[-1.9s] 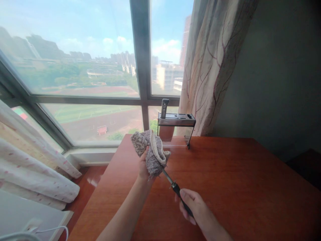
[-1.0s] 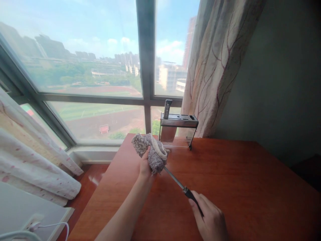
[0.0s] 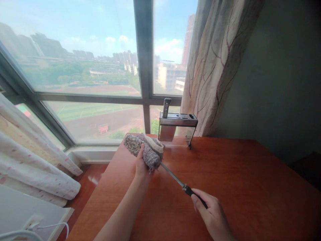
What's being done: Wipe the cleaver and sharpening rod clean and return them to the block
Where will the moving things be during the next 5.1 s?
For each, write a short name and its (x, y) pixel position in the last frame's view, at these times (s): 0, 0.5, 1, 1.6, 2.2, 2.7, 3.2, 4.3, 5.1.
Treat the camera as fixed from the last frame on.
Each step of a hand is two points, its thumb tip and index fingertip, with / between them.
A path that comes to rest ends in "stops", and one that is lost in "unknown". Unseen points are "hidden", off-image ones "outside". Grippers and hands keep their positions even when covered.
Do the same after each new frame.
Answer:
black-handled sharpening rod: (184, 186) (185, 180) (188, 178) (191, 176) (192, 172) (189, 185) (185, 192) (186, 173) (190, 187)
gray fluffy cloth: (147, 150) (171, 159) (167, 157) (172, 160) (180, 168) (167, 157) (163, 156) (174, 161) (157, 151)
left hand: (147, 145)/(150, 140) (172, 161)/(171, 149) (168, 159)/(169, 149) (173, 161)/(173, 152) (183, 167)/(182, 159) (168, 158)/(169, 153) (162, 158)/(166, 152) (174, 159)/(176, 158) (158, 153)/(161, 151)
right hand: (192, 196)/(186, 192) (194, 189)/(189, 192) (196, 186)/(192, 193) (197, 187)/(194, 181) (198, 185)/(197, 176) (195, 194)/(192, 205) (195, 200)/(189, 213) (190, 182)/(189, 174) (199, 192)/(195, 209)

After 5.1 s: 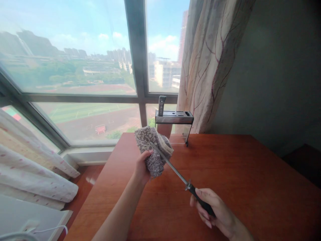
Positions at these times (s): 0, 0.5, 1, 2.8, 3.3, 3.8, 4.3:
black-handled sharpening rod: (187, 184) (198, 175) (207, 159) (180, 130) (189, 133) (182, 135) (156, 140)
gray fluffy cloth: (153, 150) (151, 147) (179, 170) (176, 176) (184, 175) (184, 179) (173, 193)
left hand: (153, 152)/(157, 150) (154, 154)/(152, 148) (177, 185)/(184, 165) (174, 169)/(181, 168) (184, 177)/(186, 169) (168, 154)/(172, 152) (159, 149)/(161, 147)
right hand: (196, 188)/(191, 206) (210, 181)/(206, 174) (220, 134)/(218, 142) (178, 163)/(170, 165) unknown

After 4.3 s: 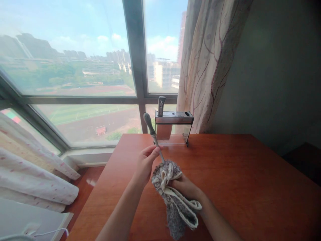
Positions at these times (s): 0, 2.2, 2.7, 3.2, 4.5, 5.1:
black-handled sharpening rod: (155, 141) (181, 166) (180, 158) (178, 157) (177, 158) (180, 160)
gray fluffy cloth: (174, 194) (192, 151) hidden hidden (183, 147) (190, 145)
left hand: (159, 149)/(161, 148) (184, 168)/(180, 179) (177, 160)/(182, 168) (179, 161)/(178, 166) (176, 162)/(175, 166) (180, 163)/(179, 174)
right hand: (164, 183)/(161, 177) (197, 146)/(189, 141) unknown

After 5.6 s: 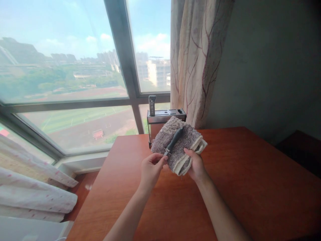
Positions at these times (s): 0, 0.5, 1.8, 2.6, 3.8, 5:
black-handled sharpening rod: (166, 154) (169, 155) (178, 163) (174, 161) (164, 150) (169, 157)
gray fluffy cloth: (179, 145) (181, 144) (175, 147) (191, 142) (177, 154) (179, 153)
left hand: (168, 158)/(167, 160) (168, 158)/(169, 162) (174, 163)/(178, 167) (173, 161)/(170, 152) (165, 157)/(165, 157) (169, 162)/(170, 163)
right hand: (185, 148)/(182, 140) (187, 148)/(183, 142) (184, 150)/(184, 155) (196, 144)/(195, 140) (174, 158)/(179, 147) (208, 146)/(185, 142)

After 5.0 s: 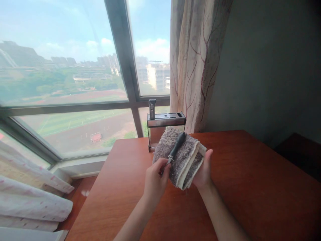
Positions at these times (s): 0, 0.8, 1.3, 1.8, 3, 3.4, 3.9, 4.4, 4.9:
black-handled sharpening rod: (170, 161) (178, 168) (177, 166) (181, 171) (181, 170) (180, 162) (183, 167) (177, 161) (178, 162)
gray fluffy cloth: (180, 157) (184, 155) (186, 154) (187, 156) (187, 153) (190, 151) (182, 157) (182, 157) (177, 158)
left hand: (170, 166)/(171, 167) (178, 170)/(181, 179) (177, 171)/(175, 172) (178, 172)/(183, 183) (179, 170)/(184, 183) (180, 172)/(175, 175) (179, 171)/(184, 184) (174, 169)/(174, 177) (175, 167)/(180, 177)
right hand: (209, 150)/(185, 146) (190, 150)/(189, 149) (191, 148)/(192, 145) (198, 149)/(190, 146) (197, 147)/(189, 144) (197, 144)/(197, 139) (193, 151)/(185, 146) (185, 150)/(188, 146) (183, 155)/(184, 154)

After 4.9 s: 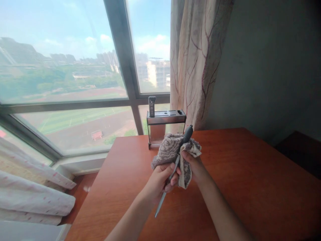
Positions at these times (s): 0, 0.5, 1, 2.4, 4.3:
black-handled sharpening rod: (178, 159) (174, 156) (169, 153) (177, 162) (175, 157)
gray fluffy cloth: (177, 155) (182, 155) (184, 155) (201, 147) (179, 159)
left hand: (175, 164)/(180, 175) (172, 164)/(172, 168) (168, 161)/(171, 166) (173, 168)/(174, 173) (174, 164)/(176, 167)
right hand: (183, 152)/(184, 151) (183, 149)/(185, 145) (192, 145)/(185, 143) (204, 139)/(205, 133) (191, 145)/(180, 150)

